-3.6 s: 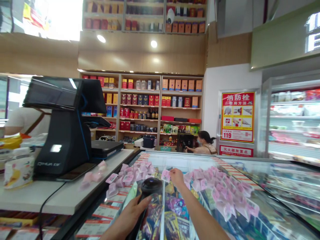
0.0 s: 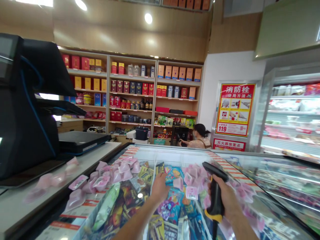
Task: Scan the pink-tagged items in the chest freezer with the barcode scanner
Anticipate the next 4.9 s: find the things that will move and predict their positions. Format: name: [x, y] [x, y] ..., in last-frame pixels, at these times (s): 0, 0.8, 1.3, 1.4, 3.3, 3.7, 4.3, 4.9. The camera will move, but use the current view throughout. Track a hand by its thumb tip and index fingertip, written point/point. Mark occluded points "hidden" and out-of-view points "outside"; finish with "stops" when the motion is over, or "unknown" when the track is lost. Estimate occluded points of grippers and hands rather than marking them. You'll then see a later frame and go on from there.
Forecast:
black and yellow barcode scanner: [215, 190] [181, 209] [207, 197] [209, 195] [214, 197] [215, 196] [185, 211] [188, 210]
pink jelly cup: hidden [143, 172] [156, 178] [158, 179] hidden hidden hidden hidden
left hand: [166, 183]/[167, 174] [141, 167]/[143, 168] [157, 172]/[155, 170] [157, 172]/[155, 170] [166, 172]/[164, 170] [162, 171]/[160, 168] unknown
right hand: [211, 176]/[210, 181] [177, 194]/[174, 204] [202, 180]/[198, 186] [204, 179]/[201, 185] [208, 180]/[208, 189] [208, 180]/[208, 188] [181, 192]/[177, 201] [183, 190]/[179, 199]

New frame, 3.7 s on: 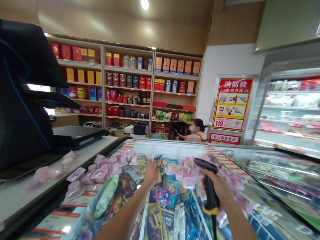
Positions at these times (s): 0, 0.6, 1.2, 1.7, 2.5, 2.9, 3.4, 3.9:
black and yellow barcode scanner: [209, 184] [181, 198] [184, 198] [209, 184] [188, 193] [181, 199] [179, 202] [175, 209]
pink jelly cup: hidden hidden [138, 170] [162, 170] hidden hidden hidden hidden
pink jelly cup: hidden hidden hidden hidden hidden [117, 173] [116, 176] [136, 174]
right hand: [204, 170]/[203, 177] [177, 181]/[174, 189] [180, 180]/[176, 187] [205, 171]/[203, 176] [183, 178]/[181, 185] [177, 182]/[175, 193] [174, 185]/[172, 194] [170, 189]/[166, 199]

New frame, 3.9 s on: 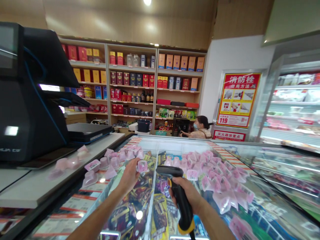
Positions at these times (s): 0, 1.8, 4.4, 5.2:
black and yellow barcode scanner: [178, 195] [181, 194] [186, 188] [185, 189]
pink jelly cup: hidden hidden [113, 174] [153, 161]
left hand: [137, 171]/[141, 162] [131, 173]/[133, 165] [117, 175]/[115, 174] [150, 159]/[152, 158]
right hand: [174, 178]/[170, 187] [175, 177]/[173, 186] [181, 173]/[178, 180] [182, 172]/[177, 179]

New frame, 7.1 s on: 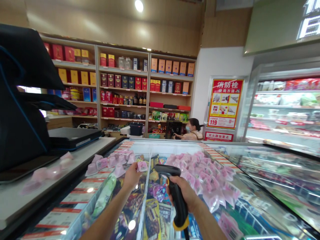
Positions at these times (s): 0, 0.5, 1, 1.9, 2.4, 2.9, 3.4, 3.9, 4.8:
black and yellow barcode scanner: [175, 193] [192, 178] [186, 183] [173, 195] [195, 180] [190, 181] [183, 185] [173, 192] [181, 188]
pink jelly cup: [142, 166] [161, 167] hidden hidden hidden hidden hidden hidden hidden
pink jelly cup: [119, 171] [119, 171] [119, 171] [140, 163] [158, 167] hidden hidden hidden hidden
pink jelly cup: hidden hidden hidden [131, 159] [131, 159] [131, 159] [130, 155] [133, 161] [155, 173]
left hand: [142, 171]/[142, 166] [162, 166]/[161, 164] [133, 166]/[132, 156] [138, 161]/[140, 161] [160, 166]/[158, 163] [145, 161]/[143, 155] [134, 162]/[136, 157] [133, 159]/[133, 159] [154, 165]/[153, 164]
right hand: [171, 176]/[168, 186] [190, 166]/[188, 171] [183, 169]/[180, 175] [170, 177]/[167, 187] [191, 167]/[190, 172] [187, 169]/[186, 175] [180, 171]/[177, 176] [170, 176]/[167, 188] [177, 172]/[175, 178]

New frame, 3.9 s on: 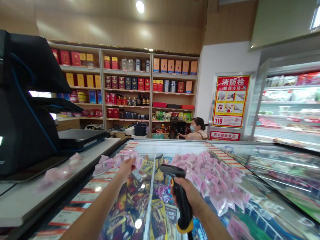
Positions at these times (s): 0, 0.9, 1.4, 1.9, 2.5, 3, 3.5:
black and yellow barcode scanner: [179, 194] [187, 189] [185, 191] [152, 198] [154, 201] [176, 184] [162, 189]
pink jelly cup: [138, 162] [160, 174] hidden hidden hidden hidden hidden
pink jelly cup: hidden hidden [105, 160] [98, 170] [128, 176] [161, 171] hidden
left hand: [138, 160]/[138, 160] [160, 166]/[158, 165] [114, 162]/[112, 159] [110, 170]/[110, 170] [125, 175]/[126, 174] [160, 174]/[159, 174] [110, 166]/[108, 162]
right hand: [176, 178]/[173, 190] [183, 173]/[181, 180] [180, 175]/[178, 183] [151, 181]/[148, 193] [152, 182]/[147, 196] [173, 170]/[170, 175] [159, 174]/[155, 183]

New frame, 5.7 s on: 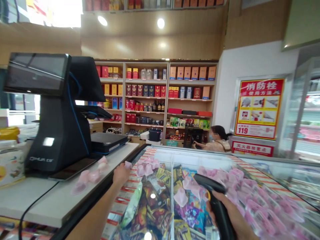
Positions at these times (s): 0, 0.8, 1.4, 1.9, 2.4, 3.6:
black and yellow barcode scanner: [217, 205] [188, 221] [206, 208] [215, 207] [208, 207] [205, 215]
pink jelly cup: [128, 165] [136, 180] [153, 189] hidden hidden hidden
pink jelly cup: hidden hidden hidden [143, 173] hidden [154, 188]
left hand: [129, 166]/[126, 164] [134, 185]/[138, 178] [147, 196]/[151, 185] [194, 202]/[187, 180] [148, 168]/[146, 161] [153, 179]/[152, 177]
right hand: [210, 193]/[208, 200] [184, 199]/[178, 212] [200, 189]/[196, 196] [209, 189]/[204, 193] [203, 191]/[197, 198] [199, 195]/[196, 206]

